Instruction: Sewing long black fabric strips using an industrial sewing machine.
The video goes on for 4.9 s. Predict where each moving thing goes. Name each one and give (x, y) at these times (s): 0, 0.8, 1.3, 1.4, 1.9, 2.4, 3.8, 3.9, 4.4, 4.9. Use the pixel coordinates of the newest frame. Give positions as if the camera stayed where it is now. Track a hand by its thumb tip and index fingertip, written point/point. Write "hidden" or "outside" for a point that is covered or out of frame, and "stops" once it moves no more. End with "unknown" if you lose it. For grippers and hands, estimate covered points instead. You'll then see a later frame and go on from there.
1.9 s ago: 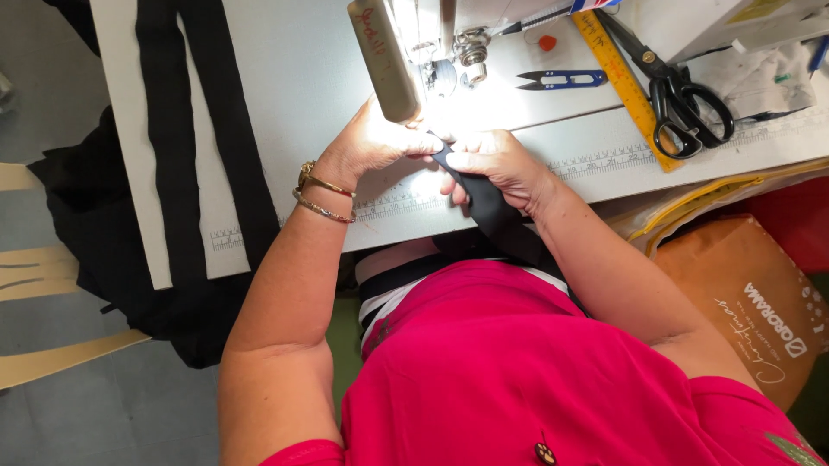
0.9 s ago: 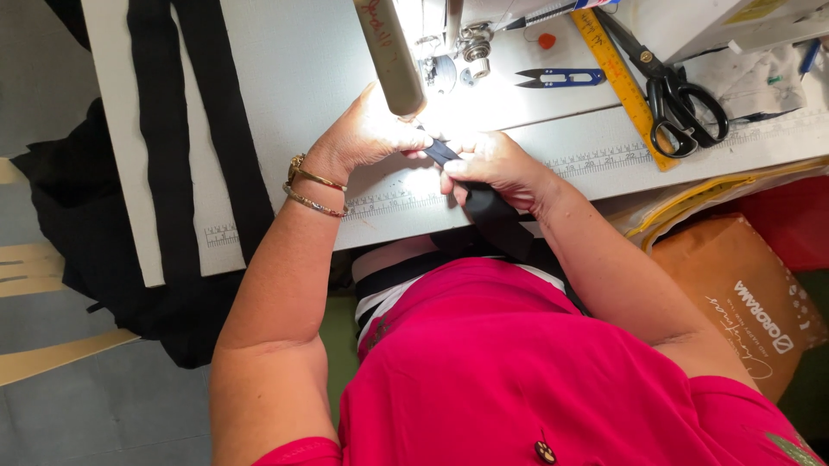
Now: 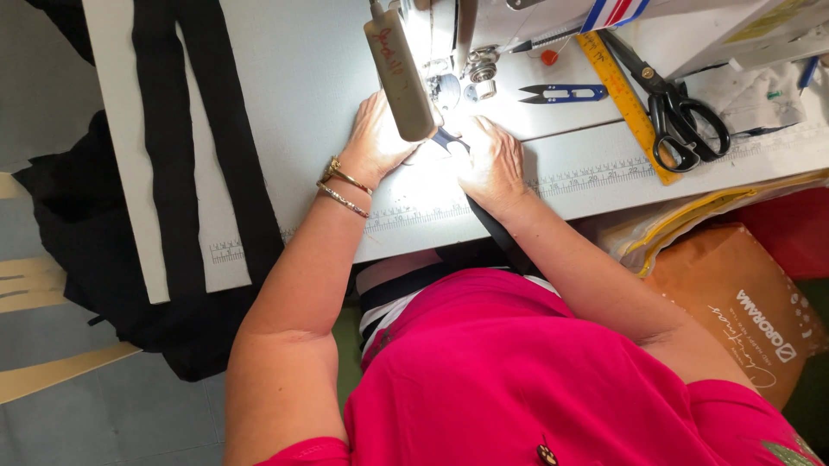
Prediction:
long black fabric strip: (482, 215) (491, 230) (488, 238) (477, 238) (458, 206) (458, 205) (460, 190) stops
left hand: (439, 120)/(409, 115) (414, 131)/(422, 128) (424, 132)/(423, 131) (425, 134)/(422, 128) (447, 152)/(440, 141) (441, 158)/(444, 158) (437, 144)/(438, 126) (438, 148)/(440, 124) (428, 140)/(436, 114) (436, 147)/(434, 113)
right hand: (463, 145)/(463, 140) (452, 153)/(454, 159) (439, 167)/(453, 171) (440, 174)/(452, 181) (452, 167)/(475, 181) (459, 156)/(452, 147) (444, 124)/(437, 101) (445, 122)/(440, 99) (443, 112)/(443, 98) (444, 121)/(444, 113)

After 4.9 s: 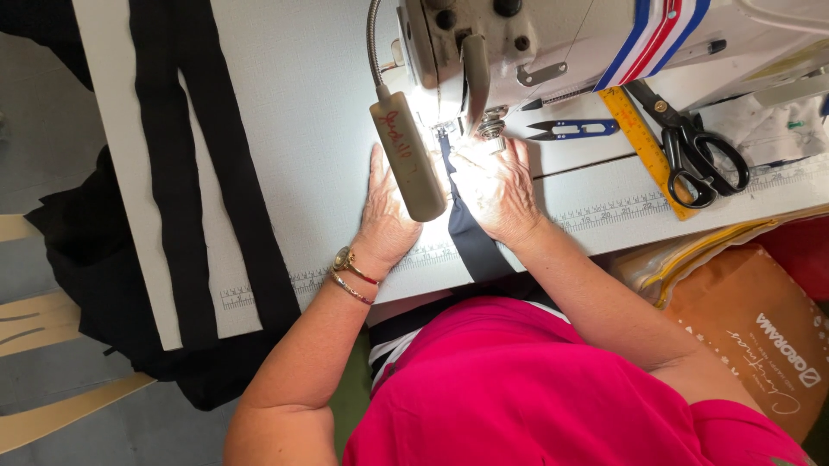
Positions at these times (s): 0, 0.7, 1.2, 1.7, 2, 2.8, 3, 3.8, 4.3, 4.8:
long black fabric strip: (468, 230) (468, 231) (465, 232) (467, 230) (466, 230) (467, 229) (468, 227) (474, 219) (468, 214) (474, 222)
left hand: (443, 191)/(440, 157) (435, 192)/(438, 162) (438, 189)/(442, 156) (443, 180)/(434, 140) (437, 184)/(431, 144) (433, 185)/(433, 158) (435, 179)/(434, 149) (460, 182)/(450, 157) (454, 188)/(434, 162) (462, 196)/(449, 176)
right hand: (451, 166)/(450, 158) (449, 172)/(440, 156) (452, 169)/(451, 153) (456, 170)/(447, 142) (454, 168)/(446, 140) (453, 163)/(445, 144) (456, 158)/(450, 139) (475, 232)/(473, 204) (472, 241)/(458, 228) (460, 185)/(470, 196)

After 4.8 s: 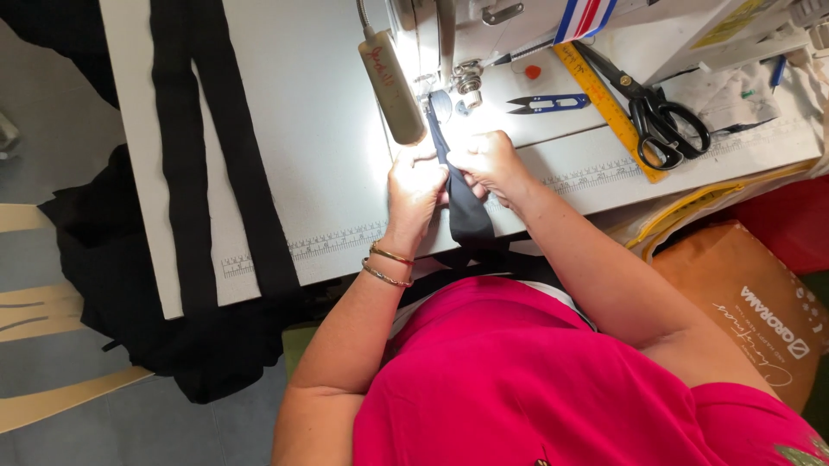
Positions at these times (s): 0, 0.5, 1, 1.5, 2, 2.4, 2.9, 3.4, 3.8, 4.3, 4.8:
long black fabric strip: (461, 192) (454, 199) (456, 213) (459, 219) (456, 219) (459, 207) (461, 178) (454, 186) (451, 194) (462, 201) (464, 204)
left hand: (448, 165)/(436, 149) (448, 161)/(443, 147) (450, 179)/(448, 170) (448, 186)/(447, 177) (438, 175)/(438, 164) (436, 155)/(428, 129) (412, 160)/(416, 145) (448, 154)/(431, 137) (449, 164)/(430, 141) (455, 170)/(450, 166) (451, 181)/(441, 189)
right hand: (447, 159)/(456, 169) (453, 169)/(457, 164) (457, 177)/(449, 158) (447, 174)/(459, 187) (444, 166)/(458, 183) (434, 153)/(442, 152) (466, 193)/(468, 164) (462, 201)/(456, 191) (469, 156)/(462, 158) (470, 146)/(459, 142) (460, 157)/(455, 163)

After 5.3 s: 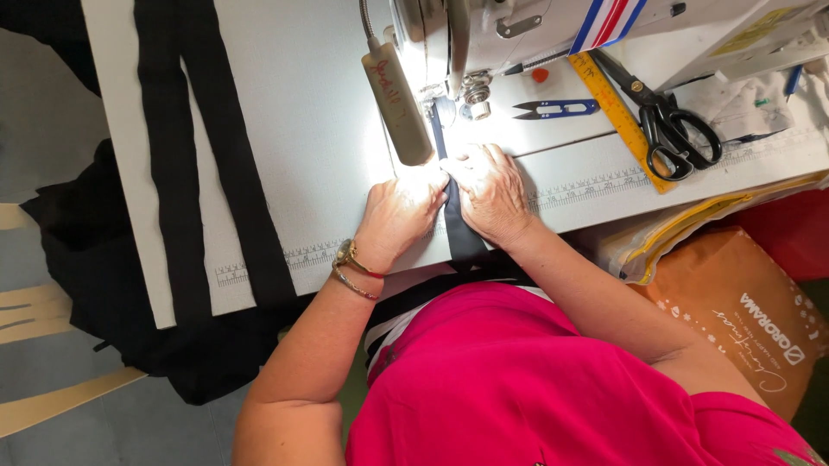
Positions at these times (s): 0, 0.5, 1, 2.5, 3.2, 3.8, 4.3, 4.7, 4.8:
left hand: (445, 188)/(430, 203) (436, 178)/(423, 188) (422, 159)/(419, 160) (450, 172)/(427, 147) (446, 184)/(438, 176) (442, 184)/(448, 208) (457, 192)/(451, 171) (460, 201)/(436, 168) (461, 202)/(438, 168)
right hand: (460, 175)/(448, 175) (452, 166)/(440, 160) (441, 132)/(432, 131) (476, 190)/(475, 212) (463, 159)/(460, 161) (461, 233)/(476, 182) (485, 245)/(485, 206) (478, 256)/(460, 232) (477, 256)/(459, 233)

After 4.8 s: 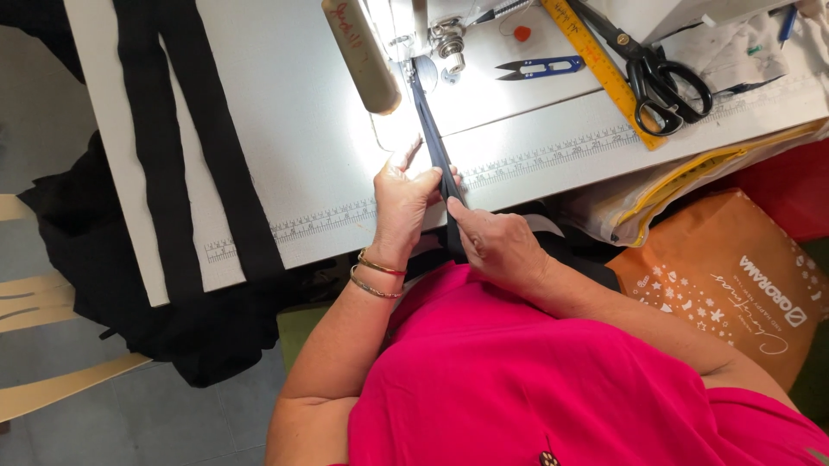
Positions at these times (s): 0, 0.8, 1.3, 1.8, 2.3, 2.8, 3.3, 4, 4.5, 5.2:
long black fabric strip: (448, 181) (451, 195) (444, 190) (444, 206) (453, 223) (449, 223) (446, 196) (448, 163) (444, 172) (445, 185)
left hand: (445, 169)/(422, 137) (440, 168)/(406, 134) (416, 113)/(404, 102) (429, 153)/(434, 143) (425, 158)/(429, 157) (422, 154)/(423, 152) (413, 130)/(404, 111) (420, 144)/(418, 116) (439, 139)/(413, 122) (429, 169)/(421, 156)
right hand: (464, 224)/(445, 201) (436, 161)/(437, 164) (433, 168)/(437, 147) (439, 164)/(440, 124) (431, 160)/(431, 165) (424, 159)/(437, 173) (428, 140)/(435, 149) (443, 174)/(445, 149) (450, 205)/(440, 183) (437, 150)/(437, 140)

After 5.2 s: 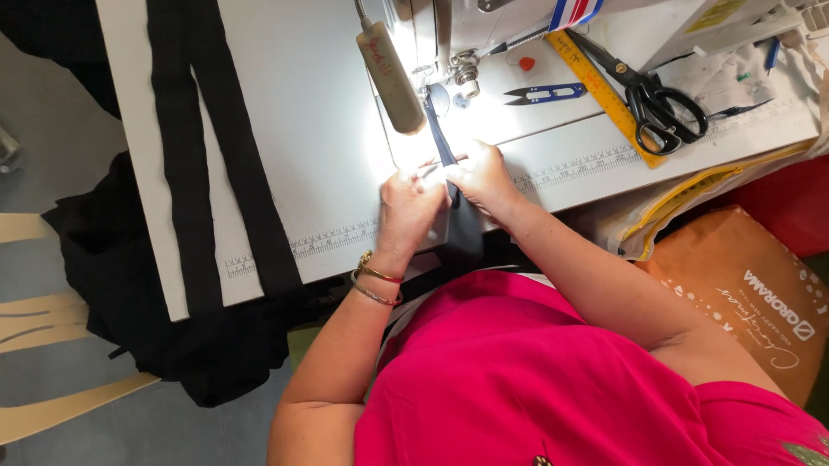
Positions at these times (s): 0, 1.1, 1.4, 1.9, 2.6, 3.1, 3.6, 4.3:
long black fabric strip: (457, 201) (459, 207) (457, 213) (459, 234) (455, 227) (448, 232) (455, 219) (446, 184)
left hand: (442, 185)/(434, 174) (442, 172)/(449, 167) (440, 175)/(448, 169) (437, 178)/(448, 174) (441, 179)/(448, 175) (433, 175)/(443, 176) (442, 150)/(433, 143) (413, 163)/(420, 135)
right hand: (449, 168)/(448, 158) (453, 186)/(451, 166) (455, 186)/(454, 175) (452, 185)/(456, 188) (445, 188)/(450, 183) (442, 197)/(450, 197) (440, 172)/(461, 189) (443, 200)/(453, 165)

